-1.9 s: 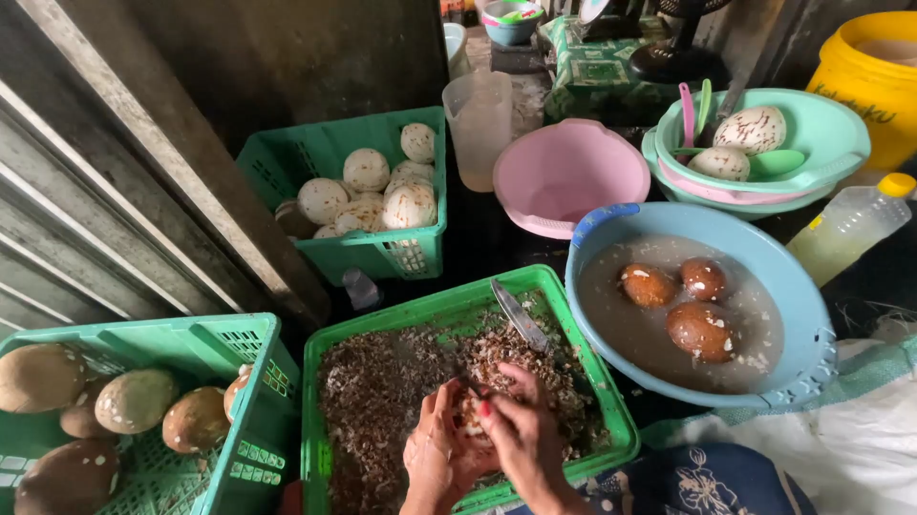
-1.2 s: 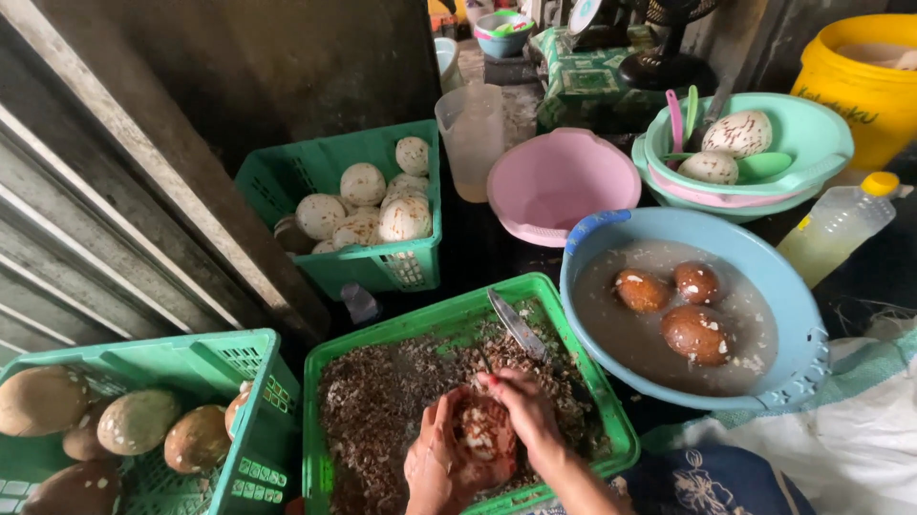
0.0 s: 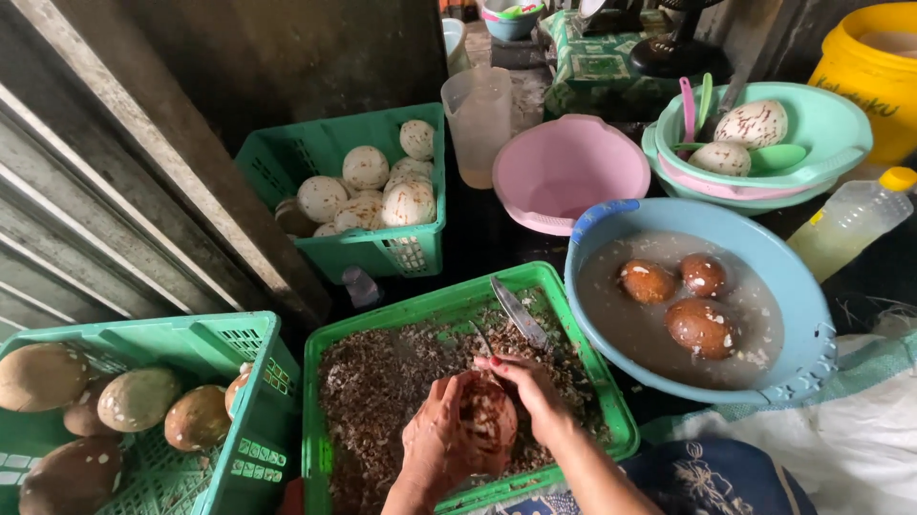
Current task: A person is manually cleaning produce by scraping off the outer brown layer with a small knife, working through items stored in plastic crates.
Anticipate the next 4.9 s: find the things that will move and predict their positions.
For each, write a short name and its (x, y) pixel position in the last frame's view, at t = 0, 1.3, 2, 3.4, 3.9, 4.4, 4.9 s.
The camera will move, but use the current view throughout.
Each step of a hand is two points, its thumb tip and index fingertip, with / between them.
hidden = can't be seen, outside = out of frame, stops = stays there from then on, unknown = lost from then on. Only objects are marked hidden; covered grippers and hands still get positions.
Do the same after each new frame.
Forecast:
small black-handled knife: (486, 348) (491, 357) (461, 396) (484, 371) (455, 418) (487, 360) (498, 353)
left hand: (506, 465)/(468, 377) (510, 466)/(476, 372) (506, 444)/(487, 385) (511, 461)/(478, 379) (489, 422)/(482, 371) (515, 457)/(477, 376) (511, 464)/(485, 372)
right hand: (495, 361)/(478, 362) (496, 366)/(485, 373) (465, 409)/(466, 384) (488, 381)/(489, 410) (470, 428)/(466, 398) (484, 373)/(485, 384) (498, 363)/(486, 363)

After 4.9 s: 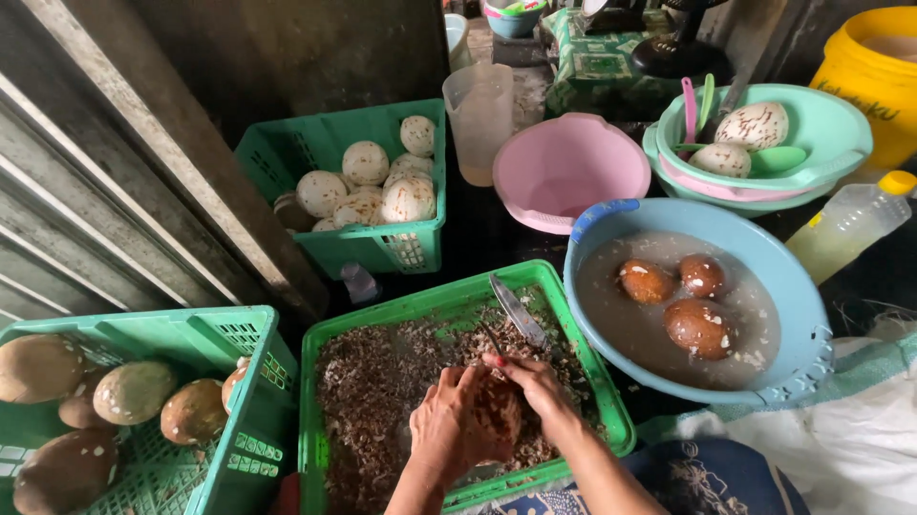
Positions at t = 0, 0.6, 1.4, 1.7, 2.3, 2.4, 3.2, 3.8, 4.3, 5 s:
partly peeled coconut: (491, 408) (485, 405) (484, 403) (488, 407) (490, 406) (475, 400) (475, 403) (486, 406) (489, 406) (480, 398)
small black-handled knife: (497, 351) (488, 343) (478, 355) (483, 346) (512, 336) (473, 368) (462, 368) (481, 346) (500, 342) (481, 355)
left hand: (510, 461)/(484, 369) (508, 447)/(465, 371) (503, 450)/(457, 357) (502, 452)/(458, 357) (513, 458)/(487, 362) (497, 426)/(462, 351) (508, 438)/(469, 353) (502, 448)/(474, 366) (498, 447)/(479, 365) (503, 436)/(479, 367)
right hand: (497, 360)/(485, 360) (487, 364)/(485, 376) (479, 367)/(489, 364) (482, 358)/(472, 360) (513, 351)/(503, 353) (478, 382)/(484, 357) (469, 384)/(473, 366) (489, 358)/(478, 362) (506, 356)/(486, 368) (485, 369)/(491, 370)

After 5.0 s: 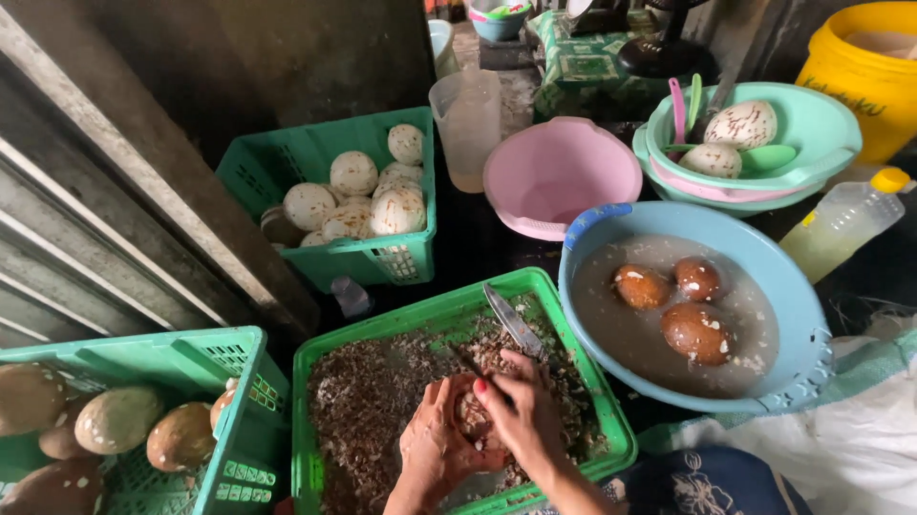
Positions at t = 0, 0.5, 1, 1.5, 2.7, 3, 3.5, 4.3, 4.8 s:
small black-handled knife: (476, 370) (437, 419) (503, 355) (473, 367) (453, 414) (477, 371) (455, 389) (482, 353) (493, 348)
left hand: (499, 454)/(474, 382) (482, 427)/(459, 379) (447, 428)/(454, 377) (509, 458)/(471, 382) (492, 432)/(472, 378) (497, 456)/(453, 382) (505, 462)/(463, 380) stops
right hand: (480, 385)/(486, 385) (446, 428)/(446, 401) (500, 369)/(491, 382) (477, 385)/(483, 384) (464, 428)/(462, 404) (482, 390)/(486, 389) (463, 398)/(464, 384) (485, 365)/(477, 381) (503, 362)/(479, 364)

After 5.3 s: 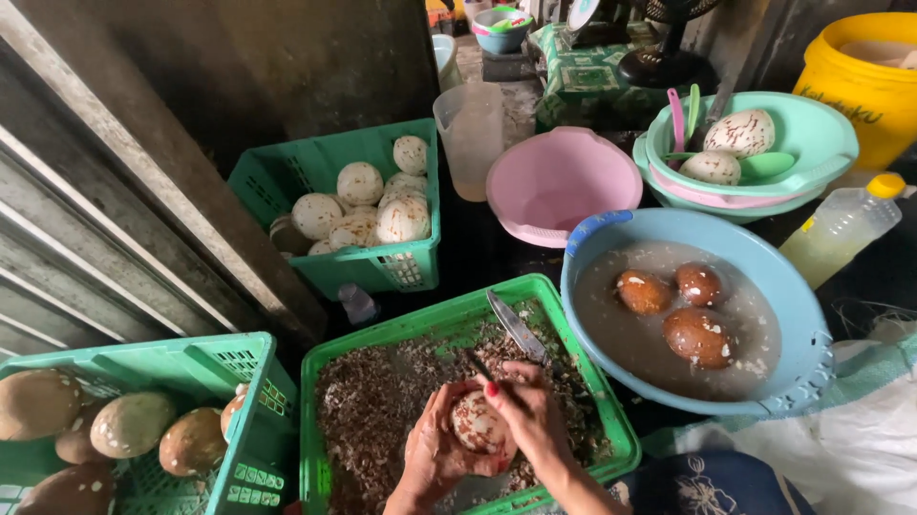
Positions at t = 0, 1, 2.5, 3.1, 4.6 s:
small black-handled knife: (487, 373) (470, 381) (479, 380) (485, 363) (493, 352)
left hand: (508, 458)/(478, 384) (506, 453)/(466, 383) (479, 428)/(457, 381) (513, 469)/(474, 384) (512, 467)/(475, 382)
right hand: (491, 390)/(484, 397) (480, 396)/(483, 406) (489, 402)/(491, 418) (491, 375)/(482, 381) (498, 367)/(486, 364)

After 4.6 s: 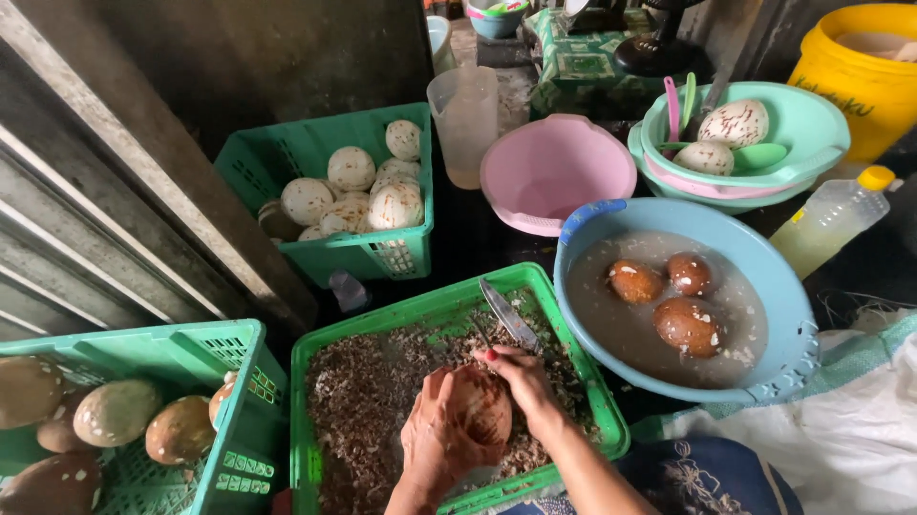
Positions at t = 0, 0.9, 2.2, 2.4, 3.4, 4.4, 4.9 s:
small black-handled knife: (484, 340) (469, 367) (443, 396) (483, 337) (463, 383) (486, 342) (439, 423)
left hand: (502, 453)/(466, 370) (497, 444)/(456, 366) (453, 395)/(453, 374) (503, 444)/(461, 367) (494, 428)/(457, 371) (507, 447)/(467, 373) (476, 411)/(465, 369)
right hand: (489, 355)/(477, 352) (473, 384)/(471, 394) (462, 397)/(464, 384) (487, 353)/(475, 348) (472, 398)/(466, 395) (488, 357)/(476, 353) (452, 431)/(444, 396)

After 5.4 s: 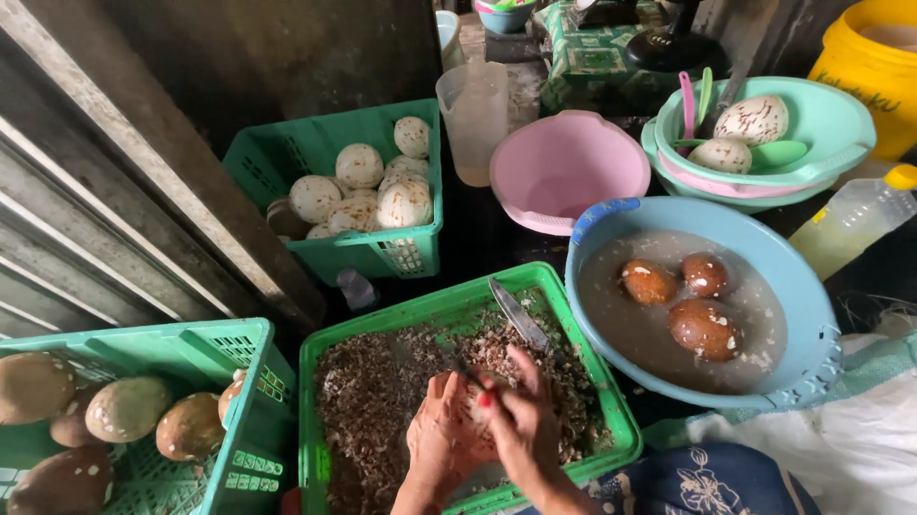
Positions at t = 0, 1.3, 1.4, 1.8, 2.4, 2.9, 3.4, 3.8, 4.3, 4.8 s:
small black-handled knife: (474, 381) (503, 341) (506, 343) (499, 339) (485, 359) (474, 369) (486, 364) (437, 410) (467, 394) (468, 362)
left hand: (493, 437)/(465, 368) (507, 460)/(477, 372) (506, 463)/(474, 372) (508, 439)/(471, 365) (508, 444)/(468, 361) (510, 447)/(472, 368) (515, 443)/(467, 358) (483, 405)/(457, 367) (490, 411)/(462, 359) (517, 439)/(464, 368)
right hand: (487, 395)/(478, 398) (503, 357)/(491, 357) (515, 362)/(491, 360) (505, 358)/(493, 353) (490, 373)/(492, 388) (481, 386)/(482, 375) (494, 381)/(500, 379) (456, 422)/(451, 394) (478, 406)/(478, 379) (475, 376)/(482, 374)

